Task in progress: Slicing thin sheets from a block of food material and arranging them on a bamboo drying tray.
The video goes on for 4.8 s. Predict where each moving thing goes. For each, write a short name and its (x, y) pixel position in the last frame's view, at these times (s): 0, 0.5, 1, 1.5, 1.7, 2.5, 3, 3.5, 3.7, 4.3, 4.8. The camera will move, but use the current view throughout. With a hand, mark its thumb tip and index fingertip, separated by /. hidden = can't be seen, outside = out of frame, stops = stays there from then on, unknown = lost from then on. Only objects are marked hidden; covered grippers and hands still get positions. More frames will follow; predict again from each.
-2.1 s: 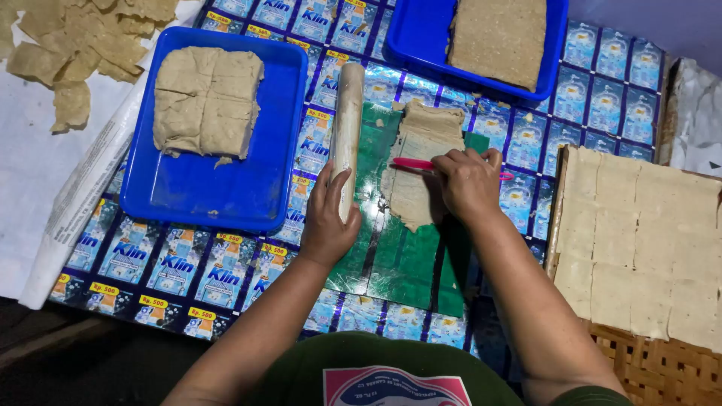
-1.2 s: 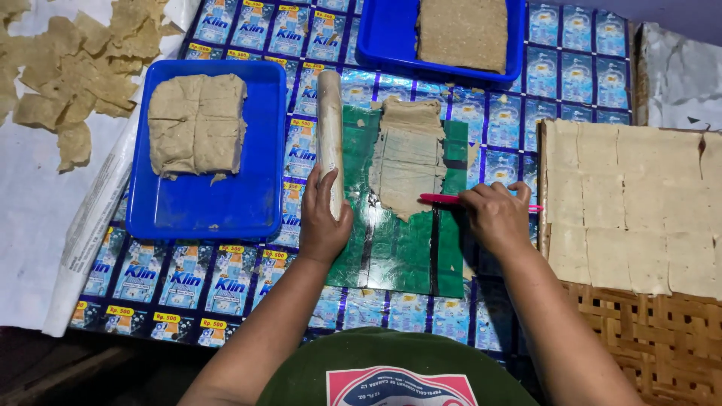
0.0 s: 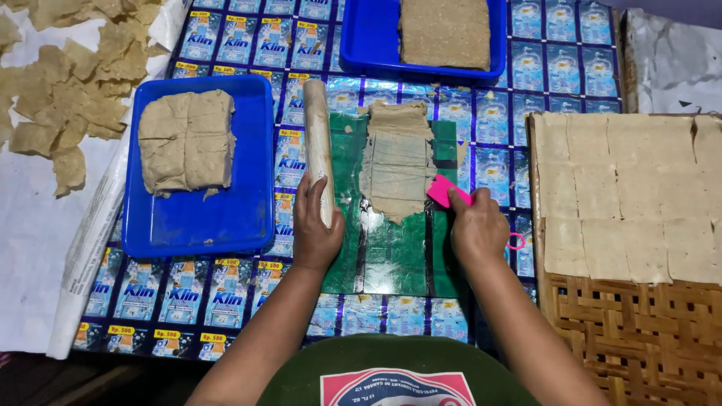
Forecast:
pink plastic spatula: (455, 198) (450, 194) (434, 193) (468, 196) (454, 221) (369, 231) (451, 231) (446, 193) (444, 202) (429, 203) (429, 203)
thin square dough slice: hidden hidden hidden hidden hidden (388, 185) (388, 185) (415, 174) (395, 167) (383, 172) (429, 217)
left hand: (337, 209)/(327, 179) (337, 210)/(328, 182) (335, 211)/(325, 181) (333, 212)/(323, 183) (331, 212)/(321, 182) (326, 206)/(321, 182) (375, 216)/(375, 188) (407, 189)/(408, 179) (391, 175)/(395, 162) (368, 160)/(375, 153) (412, 199)/(414, 200)
right hand: (462, 211)/(450, 195) (451, 207)/(459, 210) (430, 209)/(440, 209) (460, 209)/(466, 213) (448, 233)/(446, 236) (379, 264)/(367, 232) (463, 257)/(445, 239) (460, 210)/(453, 205) (459, 225)/(447, 216) (440, 200)/(434, 184) (466, 225)/(459, 212)

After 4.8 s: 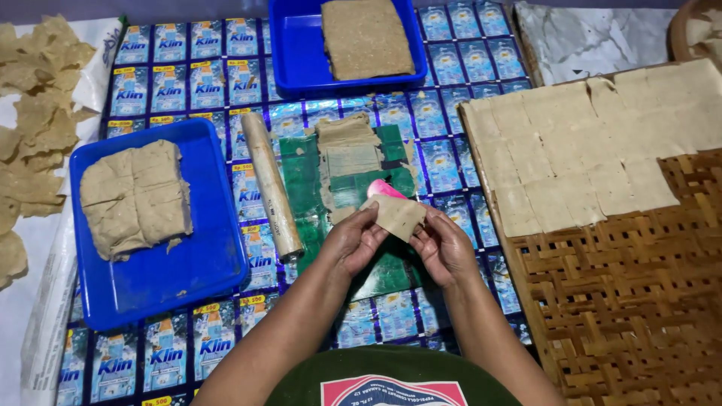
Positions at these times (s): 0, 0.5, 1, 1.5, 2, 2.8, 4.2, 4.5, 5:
pink plastic spatula: (386, 191) (386, 191) (386, 191) (386, 191) (386, 191) (406, 216) (363, 185) (336, 203) (417, 143)
thin square dough slice: (396, 215) (544, 246) (693, 157) (691, 167) (698, 176) (707, 187) hidden hidden hidden
left hand: (377, 203)/(378, 204) (455, 245)/(452, 223) (467, 250)/(467, 227) (469, 249)/(469, 226) (471, 251)/(472, 228) (462, 251)/(463, 242) (347, 258)/(328, 229) stops
right hand: (430, 215)/(421, 206) (565, 253)/(561, 241) (721, 159)/(710, 148) (712, 186)/(707, 176) (712, 192)/(710, 182) (534, 204)/(527, 216) (376, 197)/(366, 189) (357, 219)/(342, 205) (429, 147)/(428, 143)

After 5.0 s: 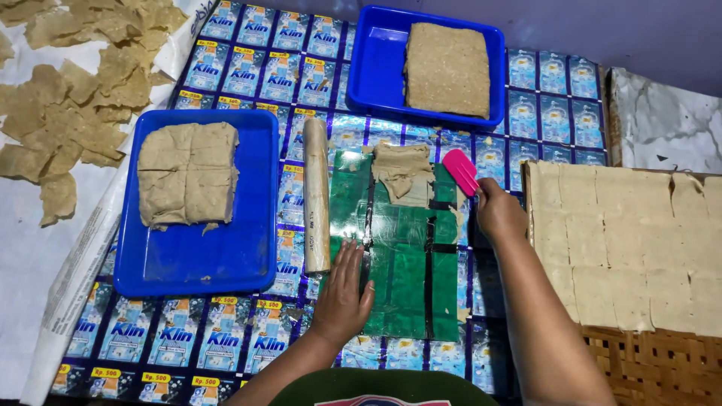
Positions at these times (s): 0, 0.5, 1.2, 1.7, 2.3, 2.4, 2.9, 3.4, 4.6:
plastic-wrapped rolling pin: (316, 194) (316, 194) (316, 194) (316, 194) (321, 189) (325, 187) (408, 194) (405, 189) (402, 226)
pink plastic spatula: (468, 182) (425, 148) (405, 196) (430, 195) (380, 286) (388, 292) stops
flattened piece of dough: (403, 171) (404, 174) (418, 181) (411, 182) (418, 183) stops
left hand: (370, 283)/(360, 247) (373, 282)/(362, 246) (370, 220)/(383, 192) (406, 213)/(402, 180) (319, 229)/(296, 190) (315, 242)/(299, 198) (389, 208)/(394, 180) (379, 165)/(369, 172) (373, 221)/(369, 194)
right hand: (481, 192)/(480, 186) (450, 157)/(435, 150) (418, 216)/(399, 195) (451, 225)/(432, 199) (391, 298)/(382, 281) (412, 279)/(397, 264) (448, 174)/(459, 190) (443, 170)/(455, 192) (430, 230)/(452, 198)

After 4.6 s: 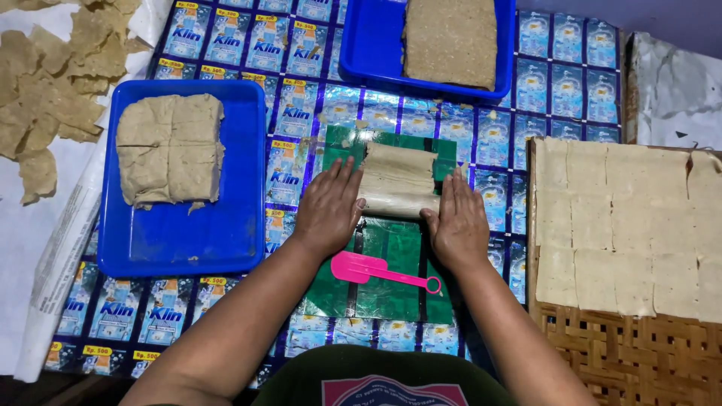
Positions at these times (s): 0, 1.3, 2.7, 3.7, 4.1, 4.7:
plastic-wrapped rolling pin: (395, 204) (385, 188) (386, 181) (384, 220) (387, 179) (383, 204)
left hand: (363, 199)/(360, 171) (353, 168)/(350, 144) (351, 154)/(348, 126) (352, 227)/(347, 192) (361, 147)/(354, 123) (353, 200)/(352, 170)
right hand: (423, 209)/(447, 175) (418, 174)/(433, 146) (420, 156)/(433, 129) (413, 233)/(440, 199) (423, 154)/(443, 129) (416, 207)/(436, 173)

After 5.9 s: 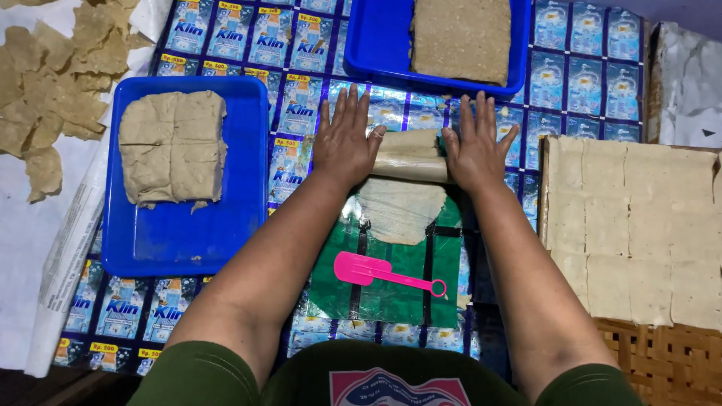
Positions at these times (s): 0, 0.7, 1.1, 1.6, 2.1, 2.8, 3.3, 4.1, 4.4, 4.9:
plastic-wrapped rolling pin: (408, 167) (380, 189) (325, 174) (325, 178) (325, 178) (318, 178) (319, 173) (321, 173) stops
pink plastic spatula: (386, 274) (392, 275) (437, 270) (438, 245) (444, 197) (378, 252) (378, 212) (486, 211) (474, 193) (480, 194)
left hand: (384, 125)/(366, 96) (349, 226)/(333, 196) (320, 227)/(295, 202) (322, 231)/(302, 206) stops
right hand: (448, 128)/(465, 99) (402, 311)/(404, 288) (435, 290)/(442, 287) (434, 263)/(440, 263) (439, 215)/(445, 215) (374, 273)/(382, 267) (374, 233)/(383, 231) (497, 225)/(497, 220) (487, 199)/(482, 202) (496, 200)/(492, 201)

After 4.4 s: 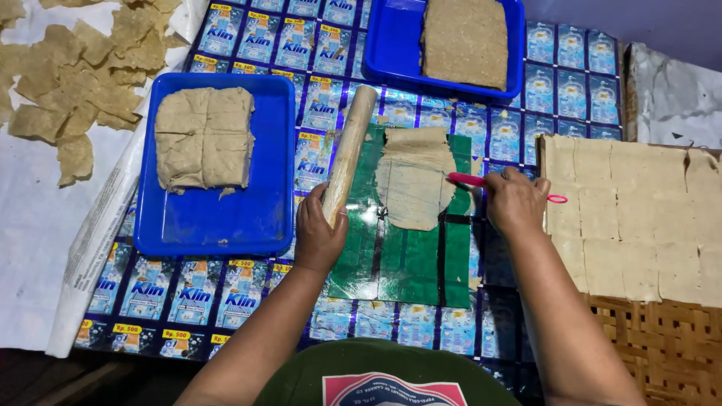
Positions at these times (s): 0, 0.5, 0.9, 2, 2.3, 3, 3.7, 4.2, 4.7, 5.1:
plastic-wrapped rolling pin: (347, 157) (351, 156) (350, 155) (349, 162) (353, 161) (352, 166) (356, 168) stops
pink plastic spatula: (479, 182) (484, 182) (458, 176) (488, 220) (475, 222) (423, 215) (484, 238) (472, 200) (459, 256) (413, 244)
left hand: (342, 209)/(327, 186) (344, 208)/(328, 185) (342, 208)/(327, 185) (343, 213)/(329, 189) (347, 213)/(333, 190) (345, 215)/(330, 190) (348, 218)/(334, 194) (349, 217)/(334, 194) (347, 219)/(331, 195) (350, 223)/(333, 198)
right hand: (492, 185)/(487, 189) (500, 186)/(495, 188) (466, 179)/(466, 183) (500, 230)/(494, 224) (488, 228)/(483, 228) (429, 221)/(431, 223) (488, 250)/(487, 232) (478, 209)/(472, 202) (463, 267)/(462, 274) (425, 279)/(419, 253)

